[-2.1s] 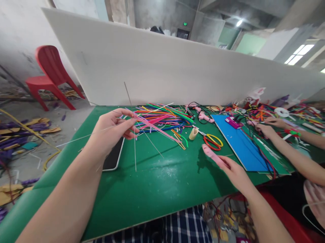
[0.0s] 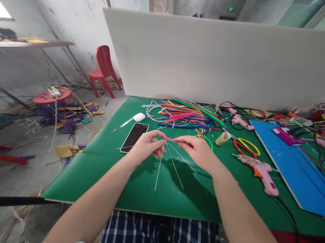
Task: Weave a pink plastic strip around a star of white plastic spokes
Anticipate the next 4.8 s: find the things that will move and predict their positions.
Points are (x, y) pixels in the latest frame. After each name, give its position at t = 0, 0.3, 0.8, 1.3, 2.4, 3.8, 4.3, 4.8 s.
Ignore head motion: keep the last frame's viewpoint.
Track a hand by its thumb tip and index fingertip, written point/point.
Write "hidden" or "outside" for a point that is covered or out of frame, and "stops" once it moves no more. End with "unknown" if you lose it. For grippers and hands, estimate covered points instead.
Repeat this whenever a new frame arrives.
star of white plastic spokes: (166, 140) (170, 146) (172, 149) (174, 153) stops
pink plastic strip: (175, 141) (207, 159) (211, 160) (208, 155) (200, 146) stops
left hand: (169, 140)/(167, 140) (173, 146)/(171, 146) (175, 149)/(172, 150) (176, 153)/(173, 153) (176, 153)/(175, 149) (178, 154)/(177, 144) stops
right hand: (182, 144)/(172, 141) (184, 146)/(177, 146) (178, 148)/(173, 149) (179, 148)/(175, 152) stops

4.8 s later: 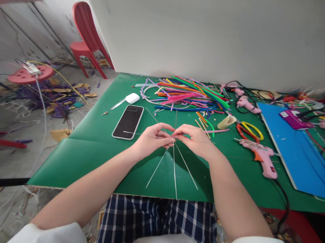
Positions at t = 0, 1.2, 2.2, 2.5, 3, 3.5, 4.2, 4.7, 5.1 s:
pink plastic strip: (205, 132) (209, 155) (208, 161) stops
left hand: (177, 139)/(174, 132) (175, 136)/(172, 133) stops

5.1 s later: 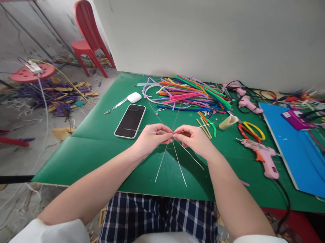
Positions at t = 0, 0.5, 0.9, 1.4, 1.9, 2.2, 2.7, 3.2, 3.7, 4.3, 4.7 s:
star of white plastic spokes: (172, 135) (172, 134) (172, 133) (170, 134) (169, 133) (167, 134) (165, 134) (167, 140) (175, 145) (174, 135) (172, 133)
pink plastic strip: (210, 160) (209, 160) (209, 161) (207, 159) (218, 164) (241, 182) (218, 167) (250, 141) (246, 119) (217, 143) (212, 154)
left hand: (176, 134)/(173, 134) (176, 134)/(175, 132) (175, 132)/(173, 131) (173, 132)/(172, 131) (173, 133)/(171, 132) (172, 133)/(171, 133) (169, 135)/(169, 133) (174, 137)/(173, 137) (180, 145)/(180, 145) (174, 134)/(173, 133) (174, 133)/(172, 133)
right hand: (174, 136)/(174, 136) (175, 134)/(173, 135) (175, 134)/(173, 134) (177, 135)/(173, 136) (181, 138)/(178, 140) (183, 139)/(185, 145) (169, 140)/(170, 144) (195, 134)/(191, 142) (195, 132)/(200, 136) (180, 135)/(180, 137) (175, 133)/(173, 132)

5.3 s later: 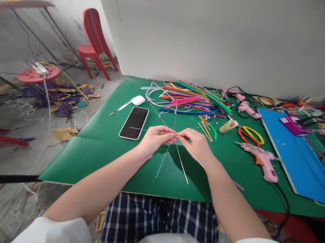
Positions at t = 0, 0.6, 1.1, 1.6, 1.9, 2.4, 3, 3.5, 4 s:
pink plastic strip: (203, 164) (203, 164) (200, 163) (196, 160) stops
right hand: (179, 137)/(176, 139) (179, 135)/(176, 136) (178, 135)/(177, 136) (178, 136)/(175, 134) stops

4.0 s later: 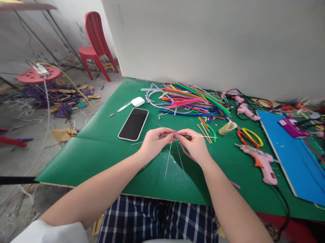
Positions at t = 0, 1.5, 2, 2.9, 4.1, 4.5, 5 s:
star of white plastic spokes: (174, 136) (175, 135) (174, 135) (172, 134) (180, 145) stops
pink plastic strip: (197, 162) (197, 162) (197, 162) (200, 163) (213, 166) (217, 168) (219, 158)
left hand: (175, 134)/(176, 133) (177, 135)/(177, 134) (176, 134)/(176, 135) (175, 132)/(173, 132) (184, 145)/(182, 141) (185, 144)/(181, 143) (183, 143)/(180, 143)
right hand: (176, 135)/(175, 135) (177, 135)/(175, 134) (176, 136)/(174, 135) (174, 135)/(173, 135) (183, 145)/(181, 144) (183, 150)/(181, 144) (189, 148)/(185, 150)

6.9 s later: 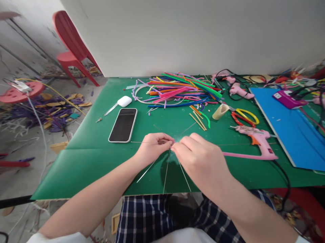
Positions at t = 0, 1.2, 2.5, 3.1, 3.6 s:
star of white plastic spokes: (171, 144) (177, 150) (171, 140) stops
pink plastic strip: (227, 155) (224, 138) (204, 157) (198, 157) (198, 157)
left hand: (174, 144)/(175, 142) (179, 148)/(179, 149) (173, 138)/(172, 139) (171, 136)/(170, 136) (171, 136)/(171, 136)
right hand: (181, 147)/(181, 158) (185, 140)/(187, 145) (176, 139)/(172, 137) (171, 138)/(173, 137) (172, 140)/(173, 139)

